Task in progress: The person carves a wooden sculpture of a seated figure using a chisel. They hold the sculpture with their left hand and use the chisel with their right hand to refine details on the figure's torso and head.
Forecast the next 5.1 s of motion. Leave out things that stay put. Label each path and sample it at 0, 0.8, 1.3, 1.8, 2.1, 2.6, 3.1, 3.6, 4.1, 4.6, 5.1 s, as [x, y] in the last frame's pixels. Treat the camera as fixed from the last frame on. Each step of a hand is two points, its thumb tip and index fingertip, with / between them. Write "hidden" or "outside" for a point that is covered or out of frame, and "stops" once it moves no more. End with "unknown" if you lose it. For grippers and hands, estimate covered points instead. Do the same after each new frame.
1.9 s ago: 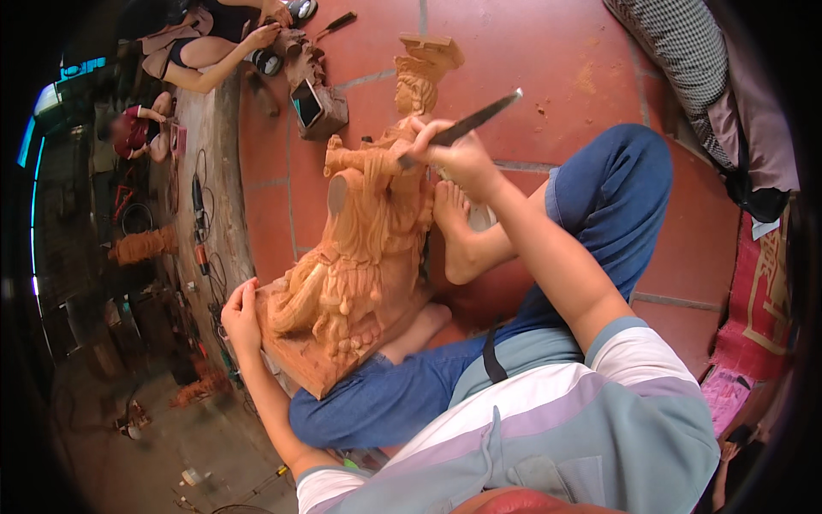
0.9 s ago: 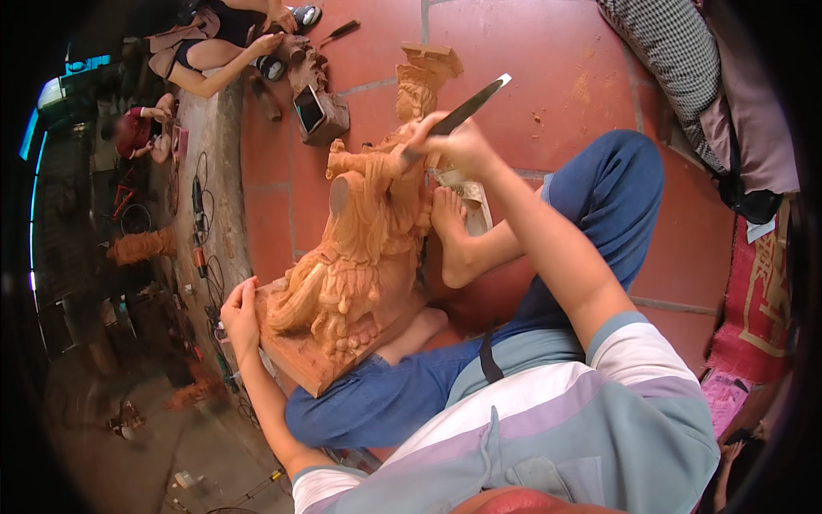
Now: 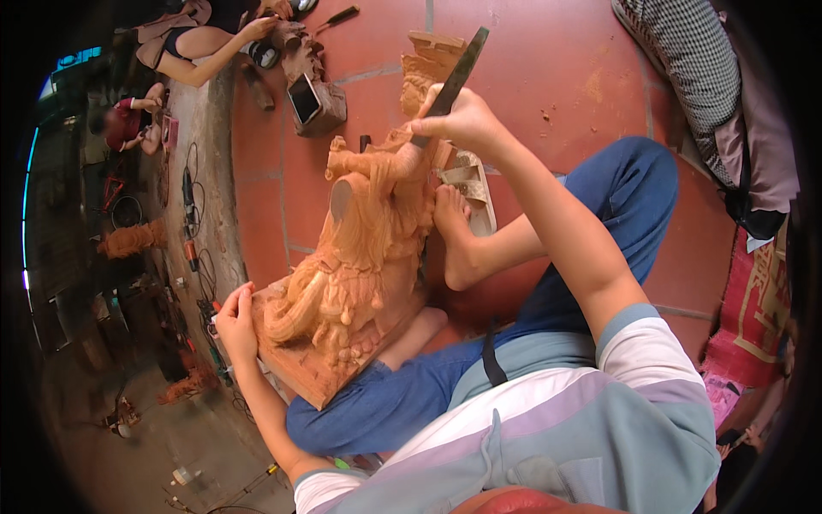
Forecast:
flat metal chisel: [451, 87] [422, 74] [382, 84] [394, 74] [396, 74] [396, 68] [407, 83] [412, 80] [413, 79] [444, 81] [487, 134]
right hand: [414, 128]/[424, 122] [408, 126]/[414, 114] [393, 134]/[397, 126] [399, 120]/[402, 113] [401, 124]/[405, 115] [398, 115]/[398, 110] [396, 134]/[399, 126] [400, 134]/[404, 121] [401, 132]/[405, 119] [413, 128]/[422, 121] [444, 147]/[439, 139]

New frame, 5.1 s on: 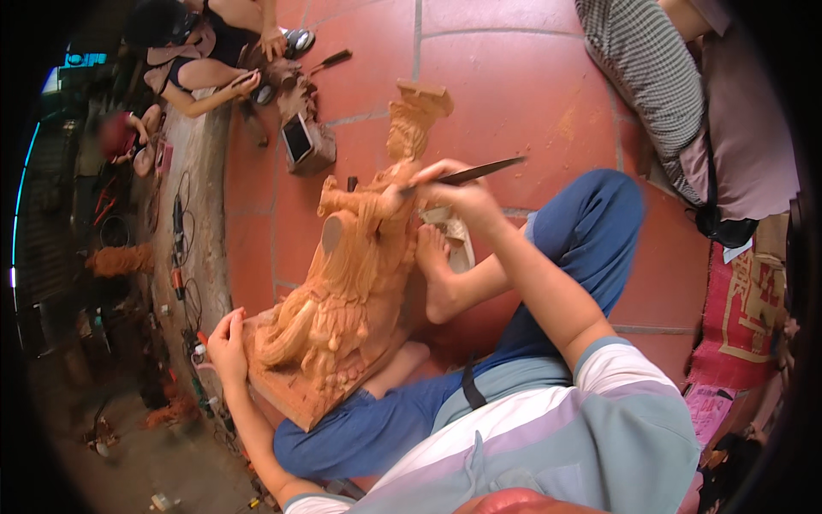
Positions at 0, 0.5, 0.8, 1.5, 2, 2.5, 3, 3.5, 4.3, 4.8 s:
flat metal chisel: [462, 176] [394, 213] [336, 317] [487, 174] [448, 214] [460, 193] [449, 201] [465, 170] [459, 227] [452, 250]
left hand: [235, 317]/[239, 312] [266, 299]/[254, 272] [337, 315]/[354, 296] [380, 345]/[383, 304] [500, 261]/[442, 221] [496, 245]/[477, 193] [501, 246]/[492, 208] [508, 225]/[504, 195] [417, 226]/[424, 219] [374, 228]/[429, 206]
right hand: [423, 189]/[419, 182] [389, 260]/[397, 255] [352, 348]/[351, 338] [461, 176]/[456, 148] [433, 220]/[424, 212] [447, 195]/[439, 191] [435, 202]/[422, 207] [445, 176]/[442, 173] [469, 214]/[440, 218] [454, 260]/[442, 248]

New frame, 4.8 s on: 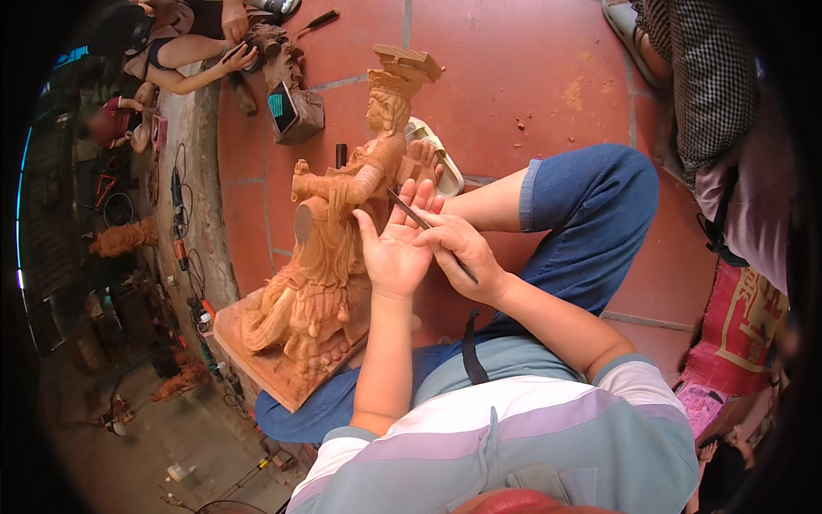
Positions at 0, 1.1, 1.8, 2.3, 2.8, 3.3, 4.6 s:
flat metal chisel: [433, 236] [413, 266] [409, 249] [413, 253] [399, 267] [409, 245] [414, 229]
left hand: [354, 208]/[413, 183] [341, 207]/[372, 214] [355, 197]/[381, 205] [348, 195]/[378, 211] [345, 209]/[373, 226] [363, 196]/[387, 202] [352, 206]/[390, 183]
right hand: [435, 246]/[421, 235] [411, 285]/[409, 285] [408, 270]/[408, 275] [413, 276]/[417, 280] [406, 289]/[402, 287] [408, 268]/[406, 268] [415, 247]/[406, 242]

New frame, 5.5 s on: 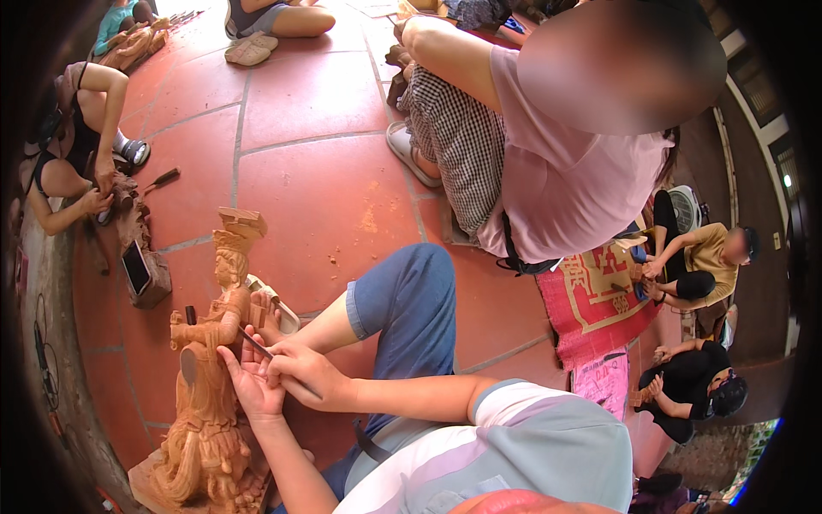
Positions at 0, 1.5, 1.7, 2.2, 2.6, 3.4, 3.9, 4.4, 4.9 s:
flat metal chisel: [280, 364] [300, 369] [284, 373] [280, 374] [308, 330] [282, 272] [278, 275] [344, 258] [378, 261]
carved wooden figure sculpture: [208, 391] [208, 391] [208, 391] [208, 391] [208, 391] [208, 391] [208, 391] [214, 411] [216, 410]
left hand: [219, 345]/[248, 329] [220, 343]/[258, 329] [217, 351]/[250, 342] [220, 345]/[245, 347] [260, 330]/[271, 329] [289, 322]/[251, 290] [286, 328]/[249, 302] outside/[156, 503] [129, 442]/[108, 422]
right hand: [283, 381]/[277, 378] [294, 377]/[291, 377] [294, 384]/[291, 386] [289, 380]/[286, 381] [296, 339]/[294, 338] [260, 289]/[260, 282] [255, 290]/[262, 289] [323, 293]/[313, 286] [375, 267]/[360, 270]

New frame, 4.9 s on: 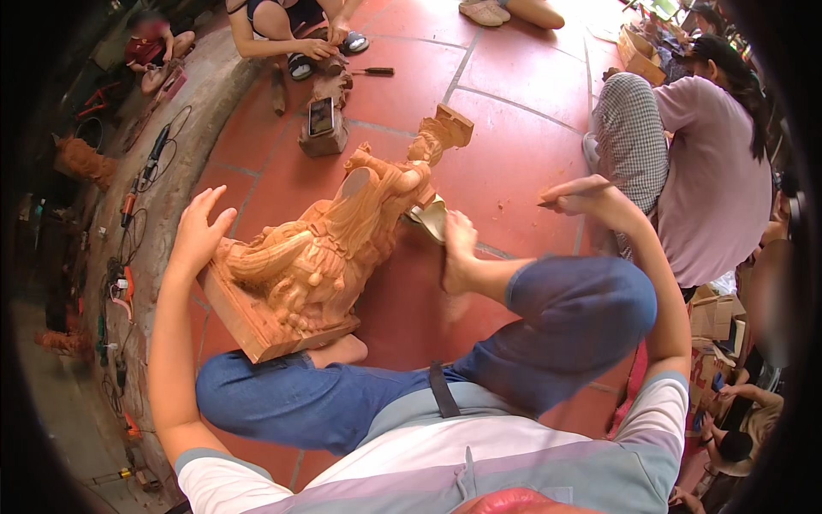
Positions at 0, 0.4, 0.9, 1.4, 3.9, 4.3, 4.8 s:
flat metal chisel: [565, 199] [477, 212] [440, 219] hidden [457, 236] [472, 162] [476, 253]
carved wooden figure sculpture: [338, 242] [335, 252] [341, 264] [342, 234] stops
cream slide sandal: [430, 218] [430, 218] [419, 213] [451, 214] [494, 234] stops
left hand: [229, 212]/[220, 189] [203, 288]/[204, 282] [371, 288]/[366, 288] [361, 286]/[358, 286] outside outside unknown
right hand: [560, 202]/[547, 199] [482, 213]/[473, 212] [445, 222]/[439, 206] [469, 231]/[464, 221] [490, 257]/[482, 256] [488, 201]/[481, 198] [508, 206]/[504, 213]

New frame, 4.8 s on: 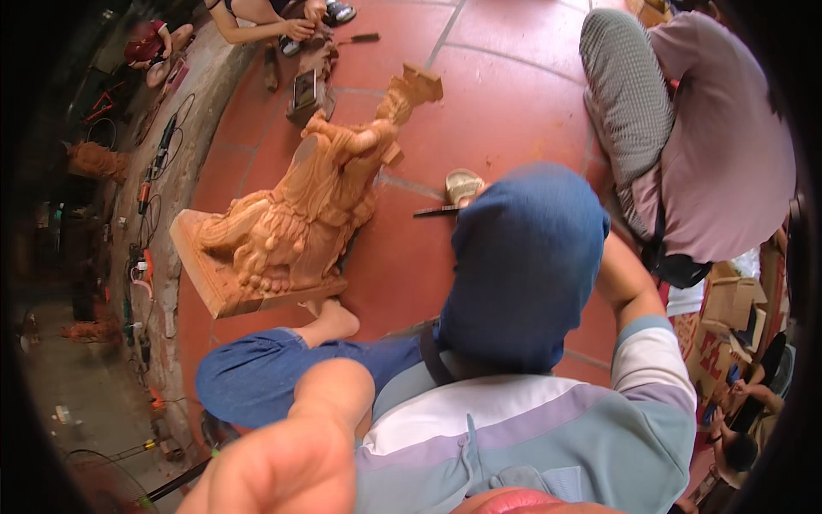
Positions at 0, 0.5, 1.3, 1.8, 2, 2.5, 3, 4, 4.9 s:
flat metal chisel: [439, 211] [442, 147] [458, 136] [431, 132] [441, 130] [436, 122] [423, 133] [436, 134] [424, 124]
right hand: [471, 158]/[470, 167] [436, 157]/[426, 171] [430, 137]/[427, 133] [402, 137]/[402, 136] [410, 132]/[409, 132] [407, 130]/[405, 129] [399, 137]/[398, 134] [412, 137]/[411, 137] [400, 130]/[401, 130]

